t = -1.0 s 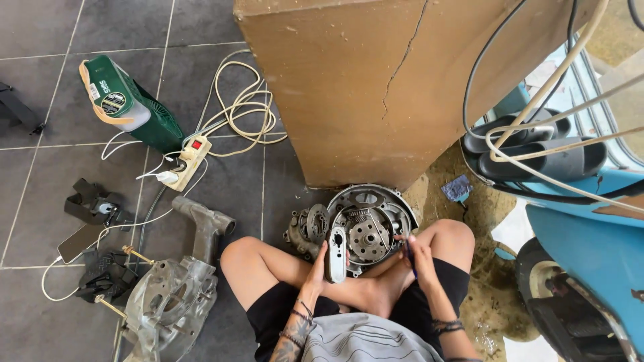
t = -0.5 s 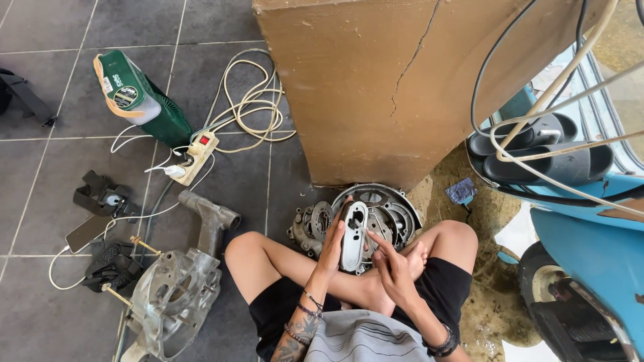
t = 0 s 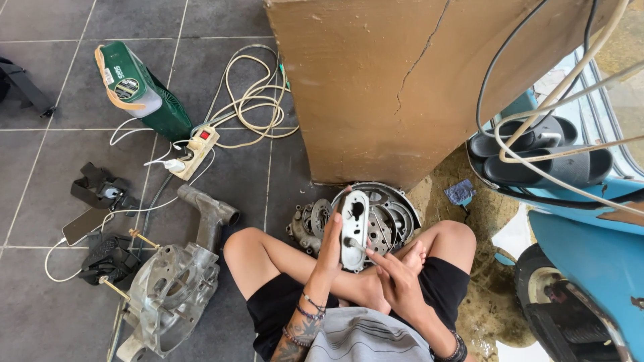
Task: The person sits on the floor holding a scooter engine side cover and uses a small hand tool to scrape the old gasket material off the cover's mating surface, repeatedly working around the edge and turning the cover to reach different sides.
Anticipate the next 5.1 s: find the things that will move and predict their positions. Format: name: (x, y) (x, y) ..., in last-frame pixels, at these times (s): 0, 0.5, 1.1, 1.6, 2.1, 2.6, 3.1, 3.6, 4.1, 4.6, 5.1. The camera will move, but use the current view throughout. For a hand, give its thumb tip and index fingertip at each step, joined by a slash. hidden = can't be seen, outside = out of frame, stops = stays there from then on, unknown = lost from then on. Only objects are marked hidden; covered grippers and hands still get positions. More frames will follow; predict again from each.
oval grey metal engine cover: (353, 230) (349, 216) (367, 233) (349, 225) (329, 221) (333, 225) (340, 230) (341, 232) (354, 235) stops
small metal scraper tool: (376, 263) (375, 269) (383, 260) (376, 260) (365, 285) (367, 281) (369, 278) (371, 270) (377, 263) (377, 265) (379, 260)
left hand: (339, 212)/(350, 190) (335, 204)/(336, 172) (358, 228)/(360, 194) (334, 222)/(333, 187) (305, 223)/(305, 183) (314, 226)/(313, 187) (321, 234)/(314, 189) (325, 237)/(317, 192) (339, 240)/(333, 194) (342, 234)/(338, 192) (345, 237)/(341, 193)
right hand: (380, 267)/(369, 251) (372, 277)/(371, 256) (381, 266)/(383, 247) (379, 271)/(379, 252) (367, 294)/(366, 278) (367, 290)/(365, 271) (368, 283)/(367, 262) (369, 280)/(367, 260) (378, 270)/(380, 248) (375, 274)/(375, 252) (381, 268)/(379, 243)

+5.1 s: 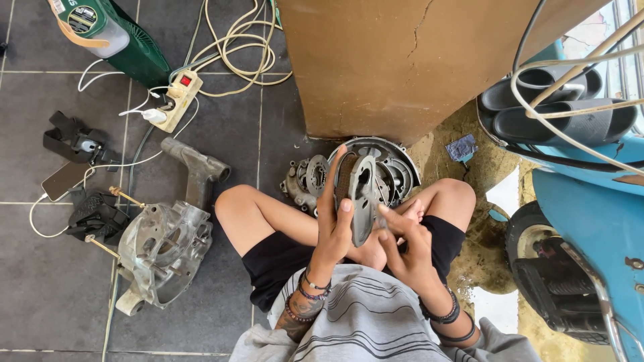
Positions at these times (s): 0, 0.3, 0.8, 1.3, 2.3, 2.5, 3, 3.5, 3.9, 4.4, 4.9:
oval grey metal engine cover: (359, 198) (369, 201) (372, 205) (375, 205) (374, 203) (371, 203) (378, 206) (383, 202) (385, 189) (397, 170) (389, 148)
small metal scraper tool: (381, 221) (387, 220) (386, 227) (395, 214) (398, 206) (389, 216) (388, 225) (400, 211) (399, 210) (406, 189) (396, 182)
left hand: (346, 198)/(341, 148) (357, 202)/(352, 151) (362, 202)/(364, 158) (367, 204)/(369, 159) (366, 202)/(368, 158) (361, 200)/(363, 156) (371, 207)/(375, 161) (376, 201)/(377, 157) (378, 186)/(379, 145) (390, 165)/(392, 124) (409, 184)/(382, 108)
right hand: (382, 230)/(381, 203) (387, 230)/(390, 203) (386, 238)/(390, 214) (393, 225)/(401, 200) (397, 220)/(406, 193) (387, 228)/(394, 203) (387, 233)/(392, 209) (400, 226)/(407, 201) (396, 220)/(403, 197) (405, 203)/(413, 179) (398, 195)/(402, 169)

